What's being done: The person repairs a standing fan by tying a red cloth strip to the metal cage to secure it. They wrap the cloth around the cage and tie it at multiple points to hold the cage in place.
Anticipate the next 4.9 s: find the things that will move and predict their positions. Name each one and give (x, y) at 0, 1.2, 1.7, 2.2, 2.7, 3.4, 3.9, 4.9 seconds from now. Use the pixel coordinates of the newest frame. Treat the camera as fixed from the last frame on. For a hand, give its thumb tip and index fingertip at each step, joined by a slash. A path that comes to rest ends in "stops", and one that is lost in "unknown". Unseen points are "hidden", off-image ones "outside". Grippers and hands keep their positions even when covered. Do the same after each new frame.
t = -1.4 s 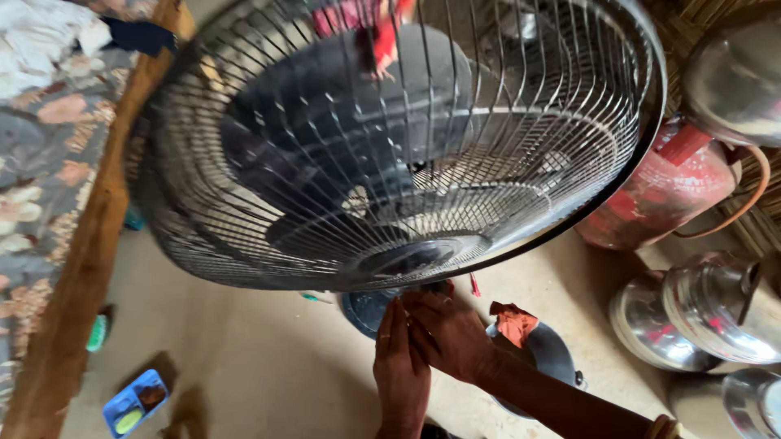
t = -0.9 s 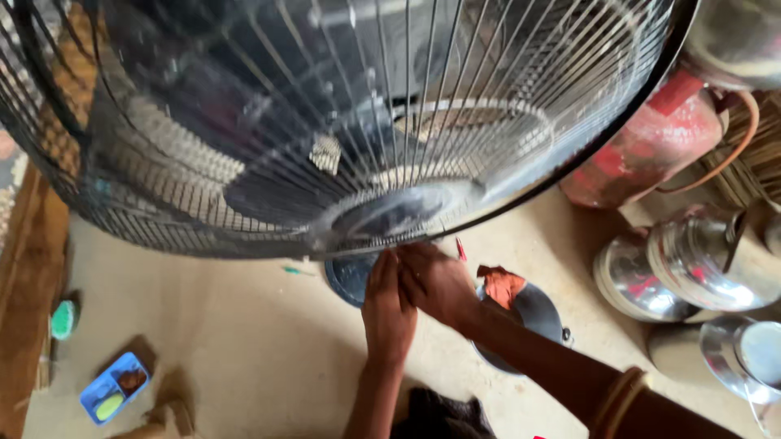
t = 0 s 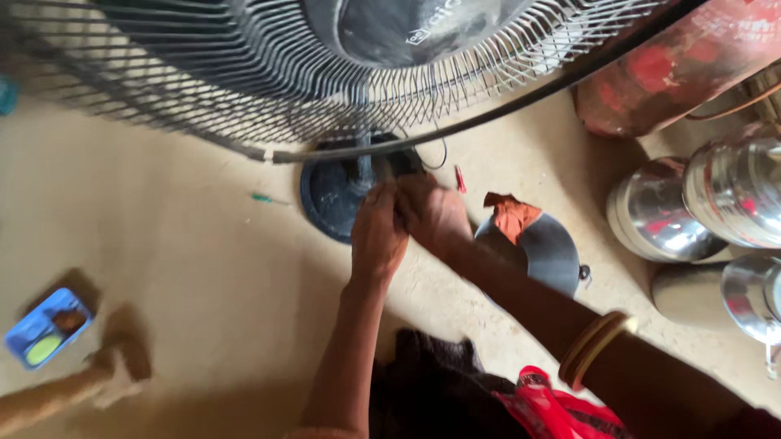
red cloth strip: hidden (430, 178) (431, 174) (427, 167) (420, 157) (422, 102) (416, 125) (404, 104)
left hand: (398, 201)/(394, 181) (412, 195)/(416, 186) (412, 191)/(413, 184) (401, 157)/(406, 163) (411, 128)/(418, 127) (424, 123)/(429, 112) (403, 114)/(406, 101) (400, 97)/(403, 92)
right hand: (397, 196)/(399, 187) (419, 187)/(429, 186) (427, 183)/(432, 176) (409, 173)/(407, 169) (432, 146)/(424, 145) (423, 109)/(418, 112) (425, 103)/(417, 108) (421, 100)/(410, 92)

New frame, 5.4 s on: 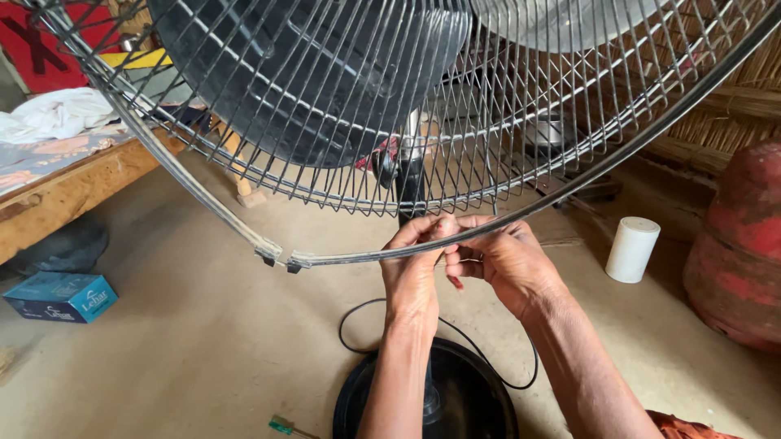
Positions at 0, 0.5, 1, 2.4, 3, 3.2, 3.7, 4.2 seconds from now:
red cloth strip: (453, 271) (446, 268) (450, 255) (468, 255) (456, 258) (457, 258) (456, 255) (447, 246)
left hand: (445, 224)/(446, 222) (428, 220)/(427, 218) (419, 219)/(418, 210) (411, 226)/(406, 208) (417, 223)/(415, 211) (418, 218)/(415, 206) (419, 214)/(411, 205) (417, 210)/(413, 206)
right hand: (456, 228)/(448, 230) (449, 235)/(446, 236) (467, 215)/(457, 217) (470, 205)/(459, 221) (474, 205)/(464, 218) (475, 205)/(464, 218) (472, 206)/(462, 212) (463, 202)/(456, 196)

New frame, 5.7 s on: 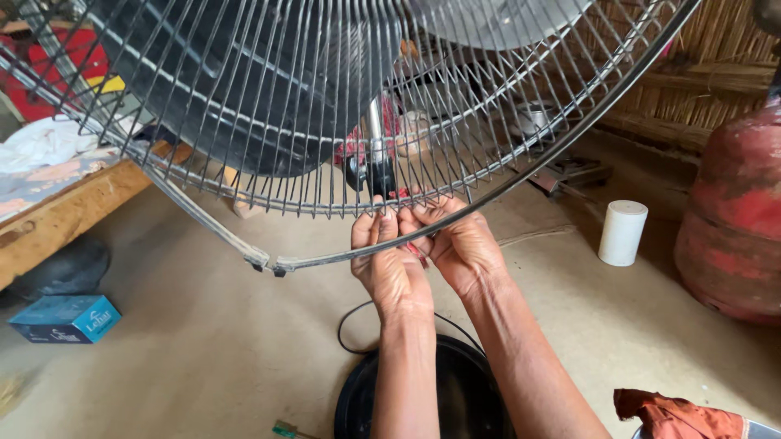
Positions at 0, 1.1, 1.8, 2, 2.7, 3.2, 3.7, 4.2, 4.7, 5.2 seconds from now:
red cloth strip: (409, 241) (414, 207) (413, 209) (413, 203) (413, 199) (419, 191) stops
black fan cage rim ring: (537, 167) (537, 167) (537, 167) (537, 167) (537, 167) (537, 167) (602, 249) (674, 339) (546, 373) (498, 345)
left hand: (387, 213)/(380, 205) (386, 209)/(378, 208) (386, 210)/(378, 209) (387, 208)/(385, 215) (390, 206)/(378, 191) (400, 214)/(385, 217) (405, 213)/(395, 218) (408, 221)/(398, 217) (412, 227)/(406, 220) (422, 227)/(418, 216)
right hand: (423, 206)/(423, 196) (428, 205)/(427, 199) (434, 208)/(439, 194) (439, 207)/(437, 181) (429, 208)/(434, 178) stops

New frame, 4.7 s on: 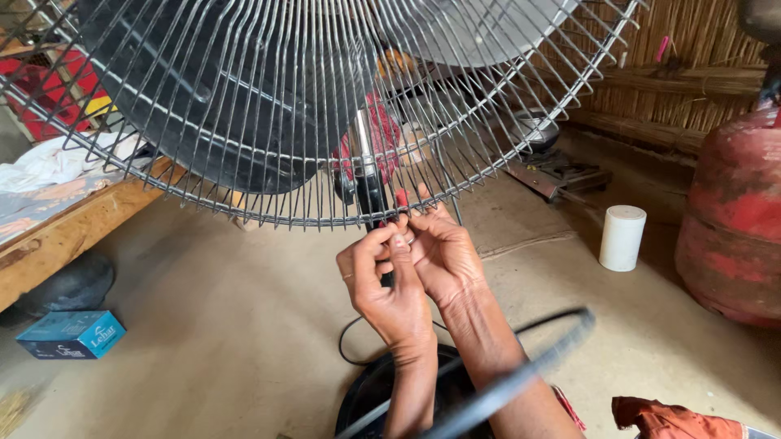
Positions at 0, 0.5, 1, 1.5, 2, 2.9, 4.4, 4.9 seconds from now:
black fan cage rim ring: (519, 378) (470, 350) (474, 350) (471, 351) (472, 350) (471, 347) (482, 351) (484, 352)
left hand: (399, 238)/(392, 232) (408, 237)/(403, 227) (400, 244)/(380, 222) (401, 238)/(382, 213) (411, 242)/(375, 202) (411, 242)/(377, 211) (430, 246)/(403, 211) (407, 227)/(396, 199)
right hand: (417, 216)/(423, 189) (415, 216)/(421, 191) (416, 215)/(423, 191) (419, 214)/(427, 193) (413, 210)/(406, 191) (415, 215)/(420, 197) (415, 211)/(418, 200) (412, 213)/(415, 202)

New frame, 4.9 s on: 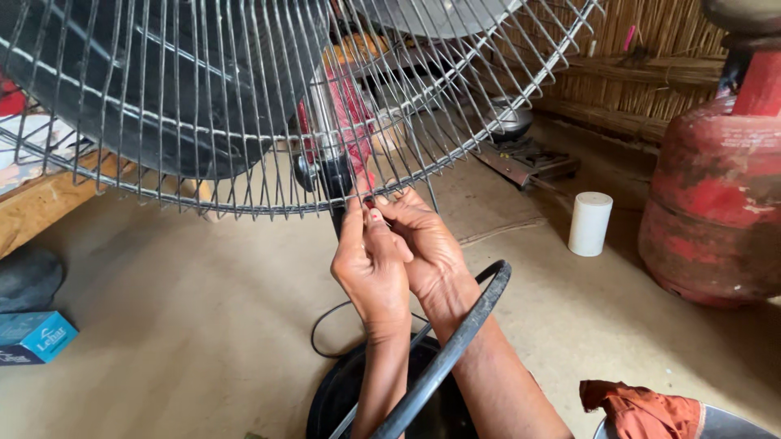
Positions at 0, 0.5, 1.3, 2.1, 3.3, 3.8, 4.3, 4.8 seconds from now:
black fan cage rim ring: (455, 345) (462, 345) (460, 342) (455, 346) (454, 348) (443, 356) (447, 359) (436, 370)
left hand: (375, 216)/(363, 186) (375, 218)/(342, 179) (374, 213)/(366, 186) (369, 212)/(367, 191) (372, 220)/(359, 190) (369, 218)/(357, 185) (375, 216)/(355, 185) (371, 240)/(357, 204)
right hand: (380, 200)/(384, 189) (388, 205)/(390, 175) (394, 199)/(387, 175) (391, 198)/(387, 173) (388, 196)/(392, 169) (384, 189)/(387, 172) (394, 194)/(396, 182) (383, 184)/(375, 164)

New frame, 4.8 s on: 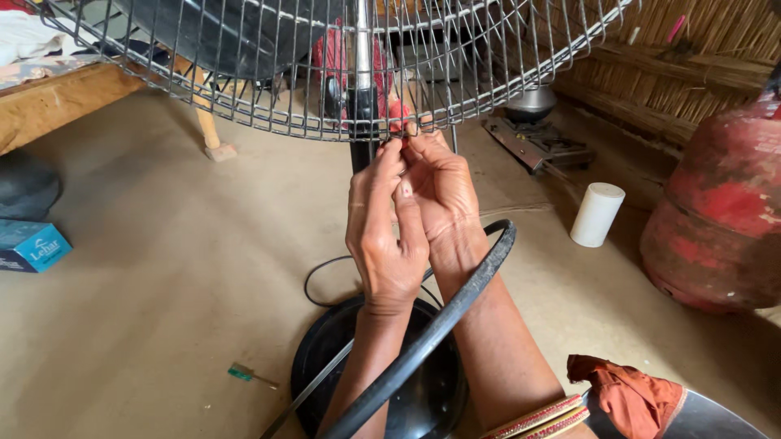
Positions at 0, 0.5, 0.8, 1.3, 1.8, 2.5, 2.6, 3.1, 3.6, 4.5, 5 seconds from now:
red cloth strip: (397, 116) (399, 122) (402, 125) (401, 125) (399, 126) (401, 132) (401, 130) (400, 142) (399, 134) (395, 137) (401, 140)
black fan cage rim ring: (437, 328) (451, 319) (451, 320) (452, 320) (460, 317) (464, 310) (464, 306) (465, 308) (472, 309) (477, 312) (475, 318)
left hand: (397, 184)/(390, 142) (395, 176)/(397, 143) (398, 163)/(398, 154) (393, 174)/(396, 149) (400, 179)/(401, 143) (402, 153)/(409, 150) (404, 154)/(409, 154) (395, 154)/(390, 154) (391, 154)/(391, 139) (383, 156)/(369, 118) (382, 154)/(380, 126)
right hand: (413, 133)/(407, 111) (417, 140)/(422, 136) (415, 147)/(421, 138) (417, 145)/(423, 135) (424, 143)/(427, 140) (421, 152)/(424, 145) (420, 151)/(421, 148) (434, 150)/(427, 153) (421, 160)/(410, 166) (413, 156)/(413, 157) (423, 152)/(435, 169)

